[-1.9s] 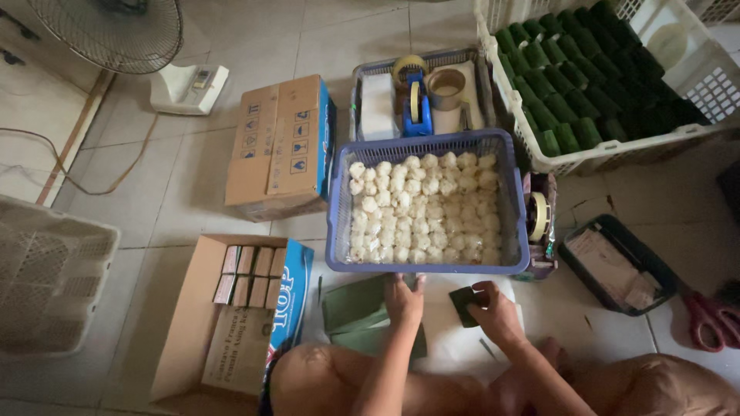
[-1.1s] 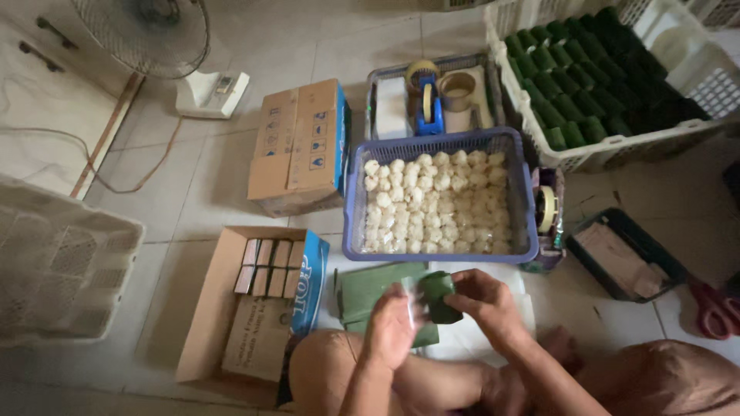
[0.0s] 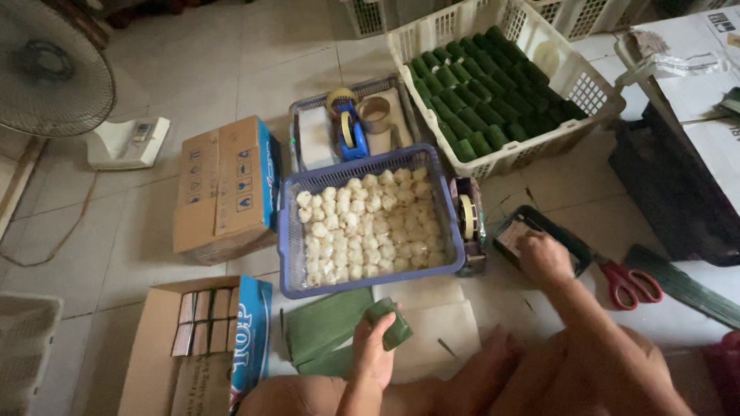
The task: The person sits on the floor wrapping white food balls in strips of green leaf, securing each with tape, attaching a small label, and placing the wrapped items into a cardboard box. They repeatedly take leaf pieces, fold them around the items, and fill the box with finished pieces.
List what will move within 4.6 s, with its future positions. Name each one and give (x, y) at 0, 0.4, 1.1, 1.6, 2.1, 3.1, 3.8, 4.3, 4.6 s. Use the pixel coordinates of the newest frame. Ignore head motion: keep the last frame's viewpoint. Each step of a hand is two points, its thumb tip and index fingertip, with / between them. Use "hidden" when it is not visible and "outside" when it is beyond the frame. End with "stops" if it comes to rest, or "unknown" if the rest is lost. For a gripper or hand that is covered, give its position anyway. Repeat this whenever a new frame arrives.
green leaf-wrapped parcel: (390, 322) (394, 313) (373, 319) (372, 316) (411, 314) (379, 307) (289, 322) (230, 360) (225, 357)
small pink paper label: hidden (523, 239) (379, 315) (369, 305) hidden hidden (274, 322) (221, 361) (222, 362)
clear plastic film: (395, 318) (399, 312) (396, 288) hidden hidden hidden hidden hidden hidden
left hand: (391, 312)/(387, 300) (399, 308)/(387, 288) (378, 323)/(363, 295) (374, 321)/(363, 295) (394, 309)/(394, 303) (372, 327)/(361, 322) (284, 337)/(270, 316) (231, 363)/(219, 364) (224, 358)/(212, 360)
right hand: (514, 244)/(509, 239) (531, 249)/(527, 233) (393, 312)/(395, 303) (384, 342)/(374, 307) (477, 246)/(484, 242) (384, 312)/(389, 290) (298, 327)/(291, 303) (320, 325)/(314, 302) (367, 317)/(362, 298)

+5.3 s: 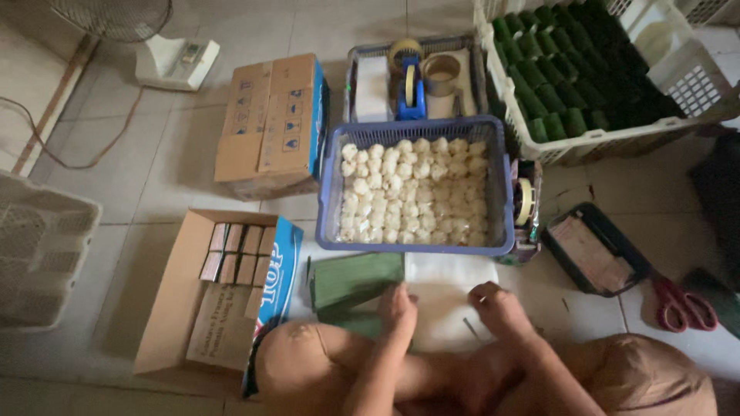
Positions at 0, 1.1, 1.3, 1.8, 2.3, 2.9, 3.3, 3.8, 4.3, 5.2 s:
green leaf wrapper: hidden hidden hidden hidden hidden hidden hidden (353, 274) (358, 275) (429, 272)
white food ball: hidden hidden (390, 159) (427, 231) (415, 275) (419, 284) (417, 281) (418, 289) (441, 289) hidden
thin translucent plastic sheet: (442, 312) (372, 156) (376, 159) (424, 229) (434, 264) (407, 264) (413, 278) (417, 288) (436, 290) hidden
left hand: (415, 285)/(405, 277) (394, 186)/(394, 176) (392, 175)/(394, 174) (418, 227)/(413, 216) (403, 275)/(405, 256) (410, 280)/(393, 258) (421, 284)/(423, 270) (407, 269)/(405, 271) (329, 262)/(319, 260) (407, 271)/(411, 258)
right hand: (471, 294)/(471, 290) (442, 301)/(443, 288) (436, 301)/(435, 289) (453, 264)/(461, 239) (424, 293)/(429, 263) (427, 291)/(439, 259) (420, 296)/(428, 267) (424, 288)/(422, 274) (443, 292)/(443, 281) (431, 288)/(426, 280)

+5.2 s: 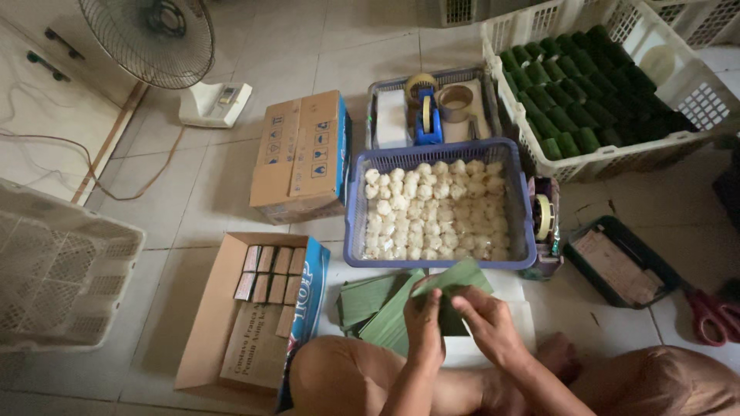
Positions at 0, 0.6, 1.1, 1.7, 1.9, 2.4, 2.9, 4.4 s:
green leaf wrapper: (456, 289) (455, 282) (462, 319) (478, 287) (474, 285) (474, 289) (471, 296) (429, 297)
clear plastic film: hidden hidden hidden (437, 283) (434, 287) (415, 297) (471, 289) (445, 292)
left hand: (434, 288)/(437, 276) (444, 297)/(448, 275) (458, 308)/(455, 312) (435, 279)/(434, 277) (426, 282)/(428, 271) (384, 298)/(381, 297) (465, 297)/(456, 281) (437, 291)/(425, 273)
right hand: (459, 304)/(453, 297) (453, 307)/(460, 281) (466, 316)/(471, 308) (475, 282)/(483, 269) (472, 278)/(477, 264) (469, 279)/(480, 264) (487, 297)/(491, 289) (611, 252)/(605, 239)

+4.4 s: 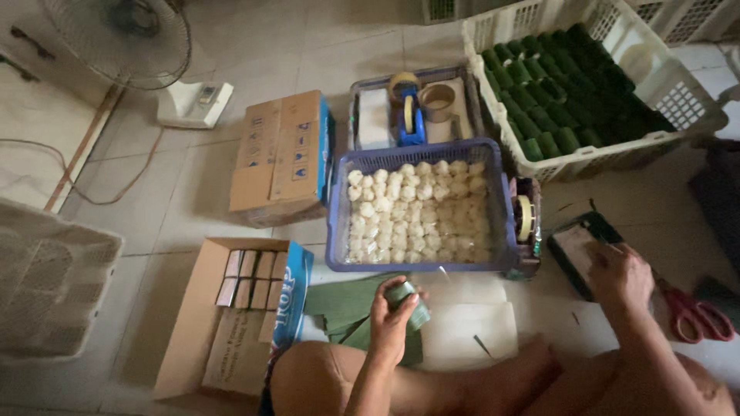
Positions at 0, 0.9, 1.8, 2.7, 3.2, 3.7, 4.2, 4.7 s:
green leaf wrapper: (407, 304) (410, 313) (448, 303) (448, 295) (418, 307) (367, 297) (255, 321) (251, 325)
small pink paper label: hidden (429, 300) hidden hidden hidden (362, 293) (253, 319) (250, 325)
left hand: (415, 297)/(403, 278) (412, 309)/(403, 279) (433, 292)/(437, 288) (449, 308)/(443, 305) (428, 314)/(418, 307) (368, 314)/(355, 290) (268, 324)/(252, 322) (432, 322)/(430, 325)
right hand: (588, 255)/(583, 242) (435, 287)/(438, 281) (465, 287)/(470, 263) (525, 275)/(530, 275) (431, 306)/(426, 290) (381, 303)/(370, 268) (400, 289)/(400, 260) (487, 299)/(485, 294)

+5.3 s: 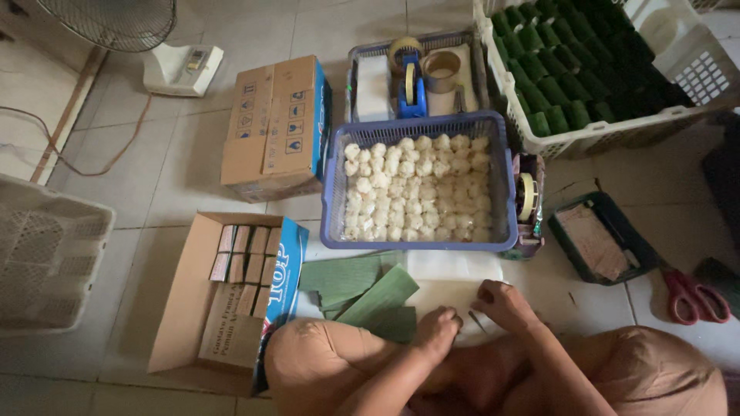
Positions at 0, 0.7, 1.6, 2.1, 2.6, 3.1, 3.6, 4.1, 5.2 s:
white food ball: hidden hidden hidden hidden (387, 176) (407, 202) (412, 223) (471, 257) (431, 260)
thin translucent plastic sheet: (457, 310) (426, 295) (365, 203) (365, 155) (368, 165) (413, 211) (416, 220) (431, 273) (439, 246)
left hand: (455, 326)/(458, 325) (416, 302)/(415, 288) (352, 186)/(348, 194) (379, 185)/(378, 171) (379, 194)/(390, 187) (407, 198)/(398, 187) (408, 222)/(405, 220) (409, 271)/(409, 265) (438, 270)/(436, 259)
right hand: (467, 303)/(478, 295) (458, 308)/(461, 317) (445, 311)/(444, 315) (434, 293)/(434, 297) (427, 288)/(427, 292) (439, 260)/(436, 260) (416, 240)/(417, 208) (473, 267)/(474, 248) (435, 291)/(449, 244)

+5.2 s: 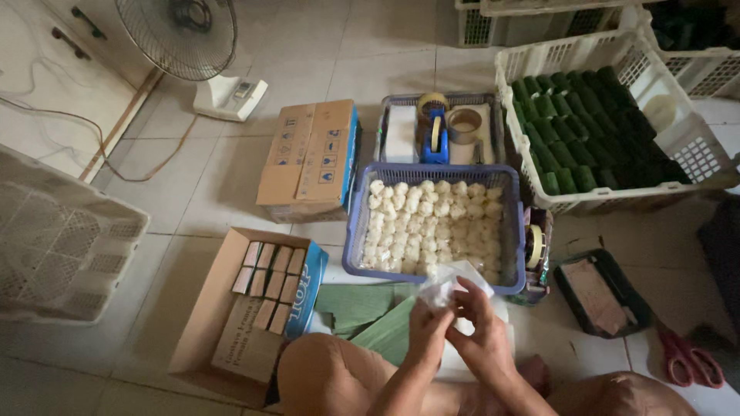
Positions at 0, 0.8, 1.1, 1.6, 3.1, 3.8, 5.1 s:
green leaf wrapper: (388, 332) (388, 332) (388, 332) (400, 331) (372, 310) (445, 302) (445, 330)
white food ball: (444, 297) (430, 315) (452, 306) (485, 308) (433, 304) hidden hidden
thin translucent plastic sheet: (452, 285) (430, 312) (451, 306) (482, 306) (422, 304) hidden hidden
left hand: (450, 307)/(448, 296) (416, 299)/(436, 301) (389, 311)/(377, 314) (376, 373)/(362, 376) (359, 275)/(369, 285) (417, 278)/(433, 268) (445, 323)/(434, 315)
right hand: (446, 326)/(463, 284) (437, 322)/(440, 287) (456, 307)/(452, 298) (490, 310)/(488, 301) (435, 305)/(433, 294) (447, 307)/(451, 303) (454, 334)/(459, 327)

